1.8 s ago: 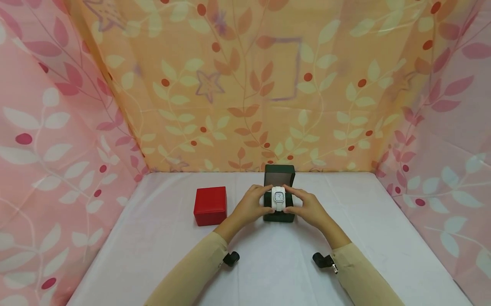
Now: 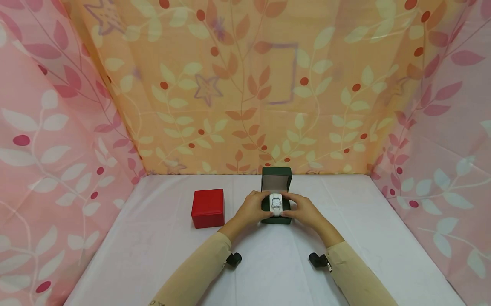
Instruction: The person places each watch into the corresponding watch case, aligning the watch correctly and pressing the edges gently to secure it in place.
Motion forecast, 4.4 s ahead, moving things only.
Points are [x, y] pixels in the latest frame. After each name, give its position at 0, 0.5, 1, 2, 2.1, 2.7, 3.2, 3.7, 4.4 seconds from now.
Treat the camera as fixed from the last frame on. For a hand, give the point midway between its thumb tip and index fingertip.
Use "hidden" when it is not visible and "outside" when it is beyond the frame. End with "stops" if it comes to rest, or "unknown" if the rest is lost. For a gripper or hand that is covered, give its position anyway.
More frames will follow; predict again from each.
left hand: [272, 205] [272, 206] [272, 206] [272, 205] [272, 206] [272, 206] [270, 204] [263, 194] [259, 177]
right hand: [280, 204] [280, 205] [280, 206] [280, 205] [280, 205] [280, 204] [282, 203] [290, 198] [297, 183]

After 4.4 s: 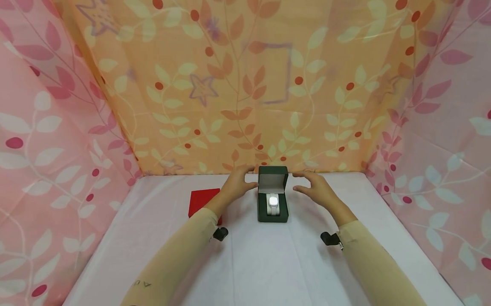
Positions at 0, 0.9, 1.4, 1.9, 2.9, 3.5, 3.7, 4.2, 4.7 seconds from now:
left hand: [256, 176] [261, 172] [261, 173] [261, 176] [260, 181] [263, 184] stops
right hand: [293, 182] [285, 173] [285, 174] [286, 177] [284, 183] [285, 185] [285, 186] stops

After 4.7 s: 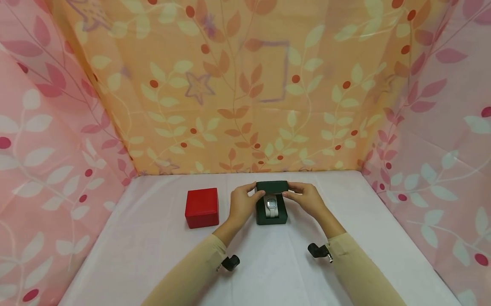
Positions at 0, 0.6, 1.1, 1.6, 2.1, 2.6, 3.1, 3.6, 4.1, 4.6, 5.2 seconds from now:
left hand: [260, 187] [260, 190] [260, 192] [260, 193] [259, 196] stops
right hand: [283, 188] [284, 191] [283, 193] [283, 196] [284, 198] stops

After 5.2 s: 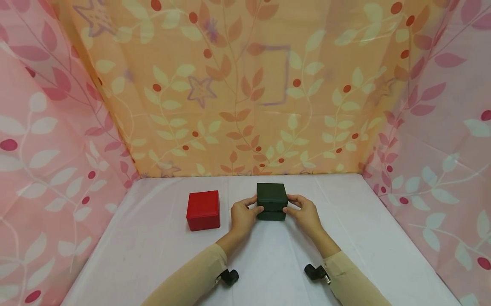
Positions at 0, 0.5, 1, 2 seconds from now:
left hand: [260, 202] [260, 206] [260, 208] [257, 216]

